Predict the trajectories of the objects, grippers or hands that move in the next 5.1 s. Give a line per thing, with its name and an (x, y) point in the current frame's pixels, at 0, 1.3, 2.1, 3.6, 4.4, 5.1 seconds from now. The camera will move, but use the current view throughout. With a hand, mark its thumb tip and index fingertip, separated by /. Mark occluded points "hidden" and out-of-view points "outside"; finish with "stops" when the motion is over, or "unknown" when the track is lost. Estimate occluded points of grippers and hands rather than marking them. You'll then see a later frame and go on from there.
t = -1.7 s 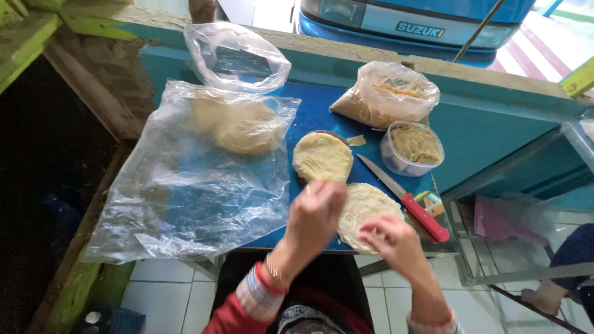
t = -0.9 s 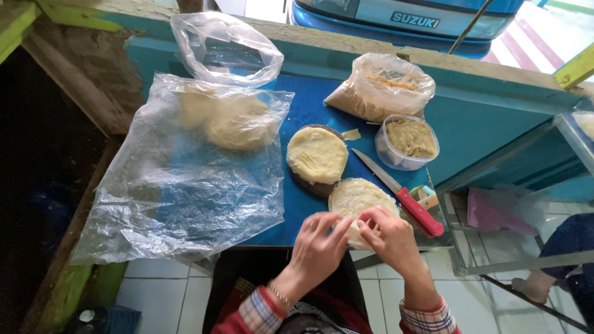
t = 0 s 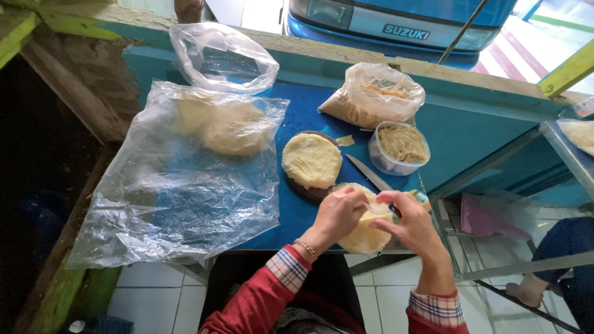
thin round pastry wrapper: (368, 217) (322, 206) (317, 160) (312, 158) stops
left hand: (365, 205)/(366, 202) (328, 187)/(338, 185) (298, 138)/(303, 135) (347, 248)/(344, 245) (357, 245)/(352, 244) (368, 221)/(362, 223)
right hand: (376, 222)/(382, 200) (357, 209)/(363, 177) (324, 136)/(323, 136) (364, 253)/(366, 245) (389, 238)/(390, 233) (378, 230)/(380, 223)

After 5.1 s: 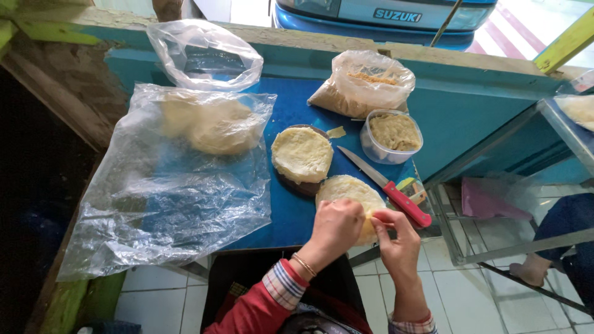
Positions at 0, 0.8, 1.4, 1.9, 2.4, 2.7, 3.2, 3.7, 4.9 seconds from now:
thin round pastry wrapper: hidden (321, 175) (329, 219) (339, 217) (347, 214) (345, 216) (346, 212) stops
thin round pastry wrapper: (357, 208) (321, 175) (328, 219) (339, 217) hidden hidden hidden hidden hidden
left hand: (364, 212)/(357, 215) (314, 155)/(314, 150) (312, 196)/(318, 190) (326, 196)/(330, 193) (323, 207)/(329, 201) (322, 231)/(321, 209) (321, 247)/(324, 233) (319, 245)/(323, 234) (324, 247)/(321, 229)
right hand: (373, 220)/(375, 213) (363, 234)/(362, 223) (365, 211)/(357, 209) (362, 212)/(358, 212) (375, 205)/(376, 198) (368, 219)/(372, 209) (334, 256)/(339, 245) (331, 253)/(335, 244) (335, 249)/(337, 243)

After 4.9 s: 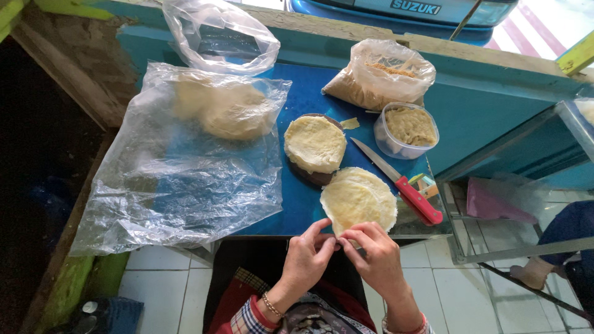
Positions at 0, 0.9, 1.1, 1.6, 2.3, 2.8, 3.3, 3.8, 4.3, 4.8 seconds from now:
thin round pastry wrapper: (358, 203) (358, 200) (358, 200) (358, 200) (356, 204) (350, 221) (355, 230) (348, 241) (350, 233) (347, 248)
thin round pastry wrapper: hidden hidden hidden hidden hidden hidden hidden hidden (341, 236) (344, 248)
left hand: (332, 238)/(330, 221) (338, 233)/(334, 217) (339, 229)/(337, 228) (341, 228)/(337, 226) (358, 213)/(353, 213) (353, 214)/(348, 209) (356, 225)/(354, 222) (349, 228)/(347, 223) (338, 222)/(343, 223) (345, 225)/(347, 226)
right hand: (343, 241)/(345, 235) (354, 227)/(354, 229) (349, 234)/(350, 234) (352, 224)/(353, 221) (361, 220)/(367, 211) (361, 224)/(363, 221) (361, 224)/(364, 220) (354, 234)/(356, 232) (362, 229)/(361, 221) (358, 227)/(360, 223)

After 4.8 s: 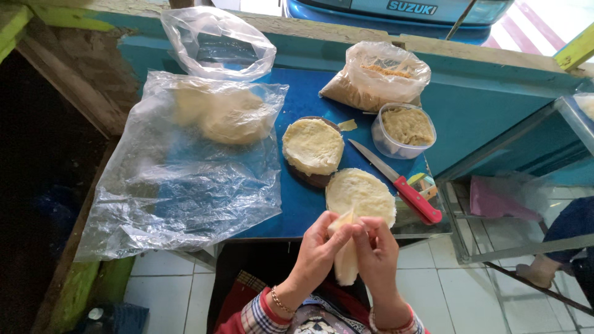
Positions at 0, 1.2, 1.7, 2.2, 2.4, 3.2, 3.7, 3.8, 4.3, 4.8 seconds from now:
thin round pastry wrapper: (347, 249) (334, 254) (355, 232) (356, 233) (378, 221) (306, 142) (312, 145) stops
thin round pastry wrapper: (343, 249) (327, 254) (313, 231) (285, 233) (230, 240) (243, 240) (258, 242) (262, 241) (320, 240) (345, 214)
left hand: (344, 226)/(347, 227) (328, 227)/(331, 226) (286, 221)/(294, 223) (235, 219)/(244, 218) (206, 225)/(216, 221) (225, 224)/(235, 223) (245, 223)/(254, 223) (255, 220)/(265, 221) (310, 198)/(318, 203) (324, 198)/(321, 197)
right hand: (358, 227)/(360, 223) (343, 221)/(327, 216) (374, 218)/(371, 211) (391, 213)/(384, 212) (397, 195)/(387, 192) (309, 158)/(306, 143) (326, 173)/(317, 161) (327, 174)/(317, 158) (343, 219)/(330, 213) (362, 200)/(358, 190)

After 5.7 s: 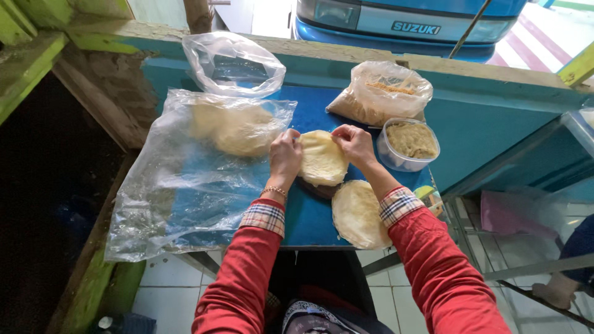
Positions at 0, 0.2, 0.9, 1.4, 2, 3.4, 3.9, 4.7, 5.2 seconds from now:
thin round pastry wrapper: (359, 214) (359, 214) (370, 206) (370, 202) (372, 219) (397, 160) (359, 169) (318, 158) (318, 161)
left hand: (301, 135)/(300, 127) (311, 150)/(305, 133) (344, 230)/(344, 228) (350, 238)/(349, 234) (364, 212)/(362, 211) (351, 229)/(339, 233) (354, 149)/(352, 143) (310, 131)/(306, 123) (307, 135)/(308, 128)
right hand: (325, 132)/(327, 129) (332, 143)/(332, 133) (362, 245)/(366, 235) (365, 243)/(368, 234) (360, 233)/(369, 210) (409, 128)/(415, 131) (369, 128)/(366, 130) (315, 129)/(319, 130) (330, 147)/(330, 141)

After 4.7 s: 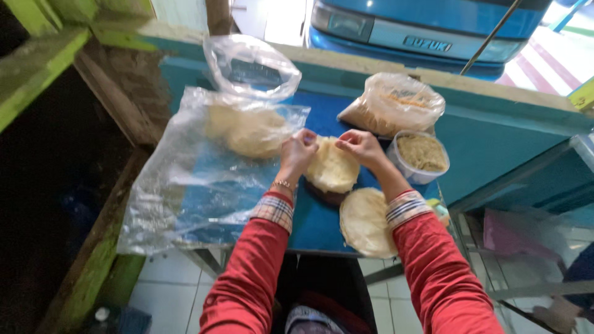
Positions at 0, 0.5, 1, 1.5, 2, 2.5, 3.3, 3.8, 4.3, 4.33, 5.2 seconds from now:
thin round pastry wrapper: (331, 164) (332, 166) (353, 173) (343, 172) (334, 164) stops
thin round pastry wrapper: (367, 222) (367, 222) (367, 222) (367, 222) (367, 222) (367, 222) (367, 222) (375, 216) (372, 220) (373, 220) (382, 208)
left hand: (322, 138)/(318, 129) (319, 141)/(321, 135) (350, 148)/(350, 125) (341, 142)/(340, 140) (318, 138)/(320, 129) (313, 141)/(315, 132) (334, 163)/(331, 148) (360, 239)/(360, 238) (355, 239)/(350, 209) (355, 239)/(349, 209) (349, 243)/(362, 235)
right hand: (327, 135)/(331, 138) (341, 154)/(341, 149) (349, 143)/(355, 132) (362, 157)/(357, 160) (343, 145)/(343, 147) (337, 147)/(345, 136) (372, 257)/(375, 246) (374, 249)/(378, 239) (376, 234)/(375, 230) (377, 232)/(376, 229) (395, 182)/(398, 180)

